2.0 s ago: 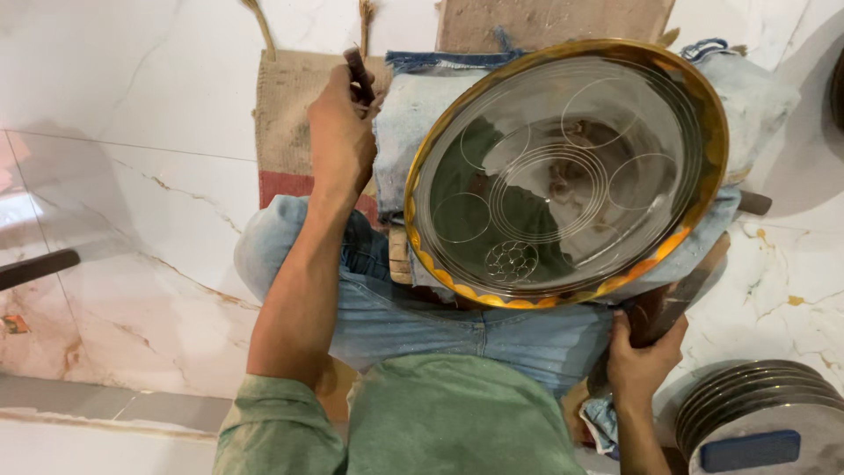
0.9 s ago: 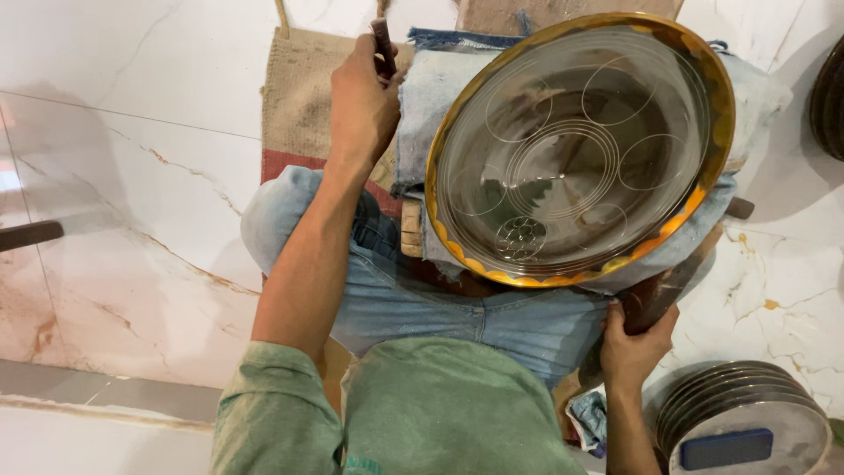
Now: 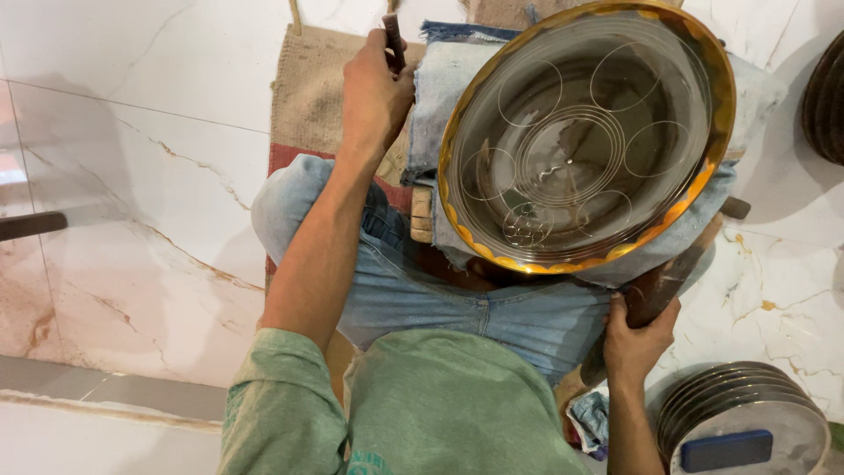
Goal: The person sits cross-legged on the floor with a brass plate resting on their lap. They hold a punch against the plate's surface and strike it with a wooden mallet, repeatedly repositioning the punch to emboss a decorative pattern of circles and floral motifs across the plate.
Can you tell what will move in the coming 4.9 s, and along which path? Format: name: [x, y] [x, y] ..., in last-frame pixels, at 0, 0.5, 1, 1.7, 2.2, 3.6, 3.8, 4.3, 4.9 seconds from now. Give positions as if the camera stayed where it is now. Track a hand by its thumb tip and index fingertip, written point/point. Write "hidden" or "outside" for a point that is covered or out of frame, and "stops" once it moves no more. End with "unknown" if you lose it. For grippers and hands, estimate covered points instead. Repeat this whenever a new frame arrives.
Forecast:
dark metal punch: [394, 44] [332, 36] [623, 195] [615, 195] [503, 197] [559, 186] [557, 168] [517, 170] [478, 157]
flat wooden mallet: [655, 292] [658, 289] [668, 303] [698, 244] [616, 205] [715, 219] [776, 201] [654, 171] [631, 231]
left hand: [416, 57]/[402, 39] [362, 18]/[332, 3] [597, 219]/[654, 183] [591, 210]/[639, 182] [526, 193]/[513, 187] [569, 191]/[569, 164] [566, 189]/[565, 144] [534, 184]/[523, 159] [510, 145]/[491, 132]
right hand: [618, 294]/[648, 289] [615, 297]/[655, 287] [616, 310]/[684, 292] [690, 278]/[777, 235] [731, 274]/[662, 182] [775, 285]/[767, 190] [719, 278]/[835, 210] [737, 268]/[736, 160] [568, 273]/[650, 222]

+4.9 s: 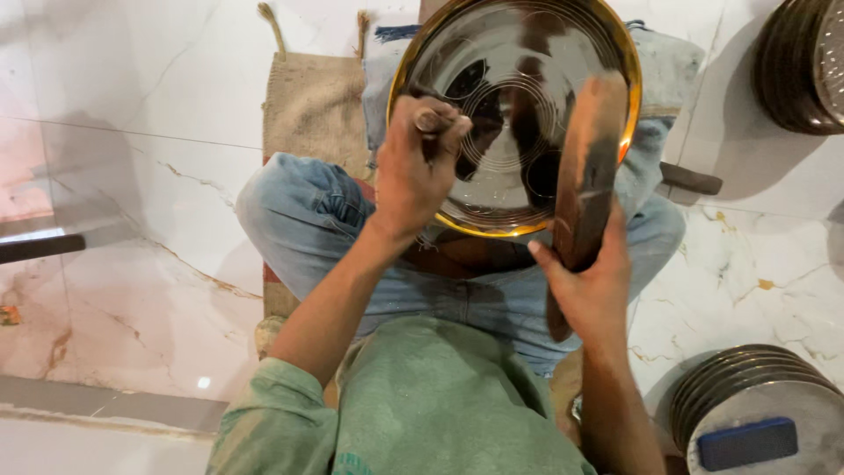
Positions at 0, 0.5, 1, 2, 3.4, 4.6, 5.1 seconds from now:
dark metal punch: [430, 133] [481, 143] [512, 137] [547, 168] [586, 176] [498, 153] [569, 138]
flat wooden mallet: [585, 195] [699, 237] [704, 105] [686, 180] [677, 255] [616, 157] [750, 249]
left hand: [458, 120]/[438, 109] [505, 160]/[488, 120] [522, 160]/[518, 114] [535, 194]/[561, 153] [556, 183]/[609, 164] [516, 155]/[507, 130] [552, 166]/[585, 122]
right hand: [535, 244]/[601, 183] [597, 247]/[670, 225] [685, 165]/[764, 82] [662, 248]/[707, 181] [605, 285]/[674, 254] [704, 217]/[644, 125] [726, 210]/[770, 203]

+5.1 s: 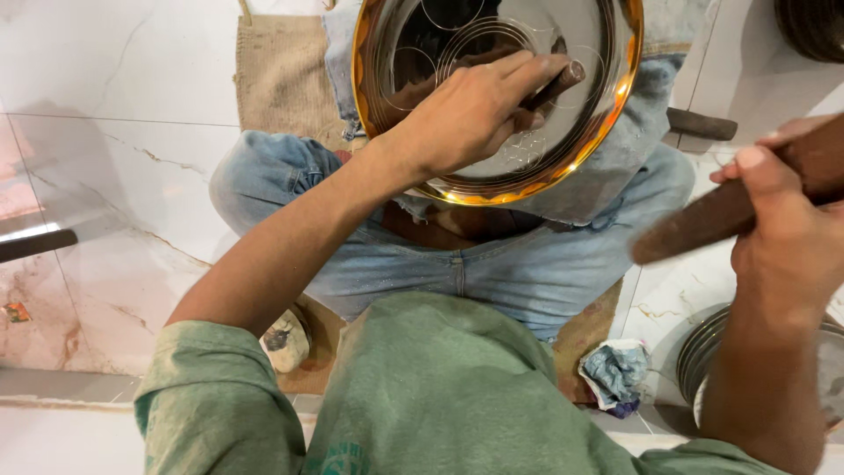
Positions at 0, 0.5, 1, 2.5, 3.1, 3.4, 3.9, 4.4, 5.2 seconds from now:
dark metal punch: [551, 87] [574, 156] [557, 109] [563, 126] [543, 121] [493, 103] [525, 103] [549, 119] [557, 153]
flat wooden mallet: [752, 198] [641, 217] [719, 156] [728, 197] [662, 152] [668, 62] [744, 136] [730, 156] [663, 191]
left hand: [535, 121]/[568, 67] [549, 153]/[597, 146] [527, 135]/[567, 95] [537, 150]/[580, 115] [526, 148]/[563, 106] [503, 134]/[496, 92] [522, 134]/[523, 70] [535, 151]/[566, 101] [533, 167]/[562, 140]
right hand: [727, 156]/[776, 145] [607, 249]/[658, 234] [672, 224]/[730, 162] [644, 219]/[742, 156] [665, 228]/[704, 153] [644, 129]/[651, 23] [662, 151]/[696, 129] [668, 196]/[721, 137] [640, 260]/[693, 216]

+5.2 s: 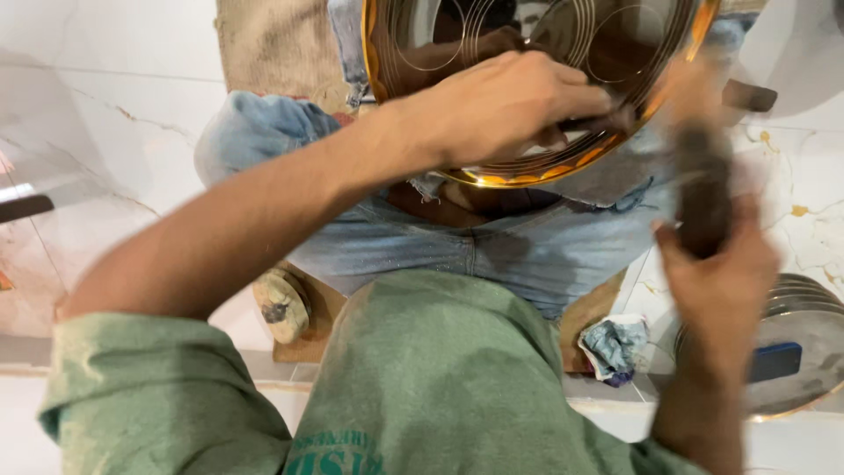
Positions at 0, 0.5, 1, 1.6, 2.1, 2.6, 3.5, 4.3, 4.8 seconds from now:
dark metal punch: [596, 123] [497, 93] [577, 84] [599, 115] [589, 171] [549, 99] [320, 161] [341, 150] [498, 54]
flat wooden mallet: [700, 165] [732, 73] [763, 139] [754, 178] [646, 235] [763, 117] [634, 201] [583, 111] [817, 176]
left hand: [567, 138]/[604, 107] [514, 116]/[504, 71] [562, 123]/[592, 56] [564, 140]/[618, 93] [560, 169]/[565, 162] [540, 128]/[559, 83] [340, 152]/[303, 130] [370, 149]/[331, 118] [516, 93]/[501, 18]
right hand: [666, 239]/[732, 194] [720, 141]/[737, 39] [685, 168]/[721, 147] [669, 222]/[756, 168] [585, 267]/[666, 233] [706, 177]/[752, 107] [564, 235]/[608, 210] [537, 174]/[593, 119] [667, 168]/[781, 133]

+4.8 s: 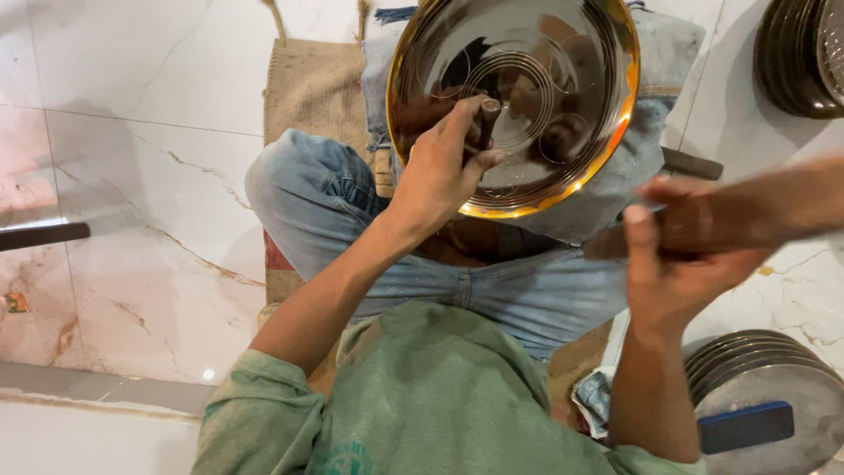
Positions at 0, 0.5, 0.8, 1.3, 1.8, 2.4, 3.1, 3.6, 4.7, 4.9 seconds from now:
dark metal punch: [487, 124] [479, 141] [528, 154] [543, 136] [508, 141] [464, 144] [546, 148] [510, 154] [509, 160] [511, 139]
flat wooden mallet: [732, 218] [590, 125] [667, 151] [656, 253] [637, 124] [546, 94] [641, 272] [638, 155] [637, 166] [635, 184]
left hand: [501, 153]/[488, 99] [494, 165]/[491, 119] [511, 182]/[540, 143] [533, 169]/[570, 125] [498, 167]/[520, 117] [481, 163]/[470, 128] [528, 179]/[566, 139] [500, 177]/[521, 136] [494, 184]/[516, 145] [508, 174]/[521, 122]
right hand: [620, 212]/[702, 186] [648, 161]/[678, 87] [634, 212]/[696, 140] [599, 282]/[675, 248] [628, 188]/[686, 114] [633, 169]/[566, 77] [585, 300]/[655, 265] [615, 219]/[682, 142] [625, 226]/[680, 148] [621, 243]/[676, 168]

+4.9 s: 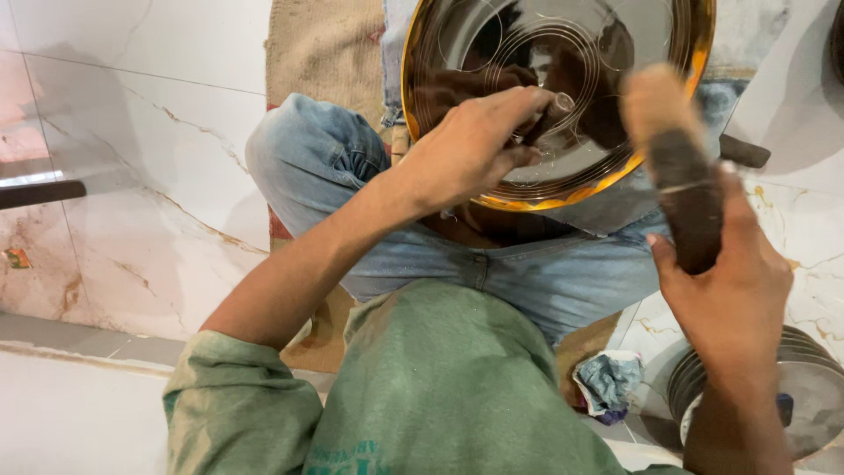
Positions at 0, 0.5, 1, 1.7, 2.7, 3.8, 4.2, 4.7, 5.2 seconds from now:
dark metal punch: [546, 119] [543, 127] [462, 136] [521, 123] [540, 126] [527, 126] [375, 99] [424, 110] [433, 106]
flat wooden mallet: [681, 178] [742, 153] [553, 88] [653, 95] [747, 200] [644, 128] [662, 112] [668, 31] [537, 65]
left hand: [538, 158]/[560, 100] [532, 152]/[555, 107] [496, 148]/[473, 124] [527, 145]/[526, 102] [533, 157]/[547, 99] [520, 137]/[521, 103] [414, 97]/[377, 75] [446, 116]/[428, 91] [450, 120]/[435, 89]
right hand: [653, 240]/[735, 166] [671, 192]/[771, 117] [691, 148]/[640, 64] [717, 168]/[727, 63] [645, 244]/[774, 208] [698, 202]/[726, 98] [594, 180]/[684, 130] [665, 139]/[783, 32] [603, 115]/outside

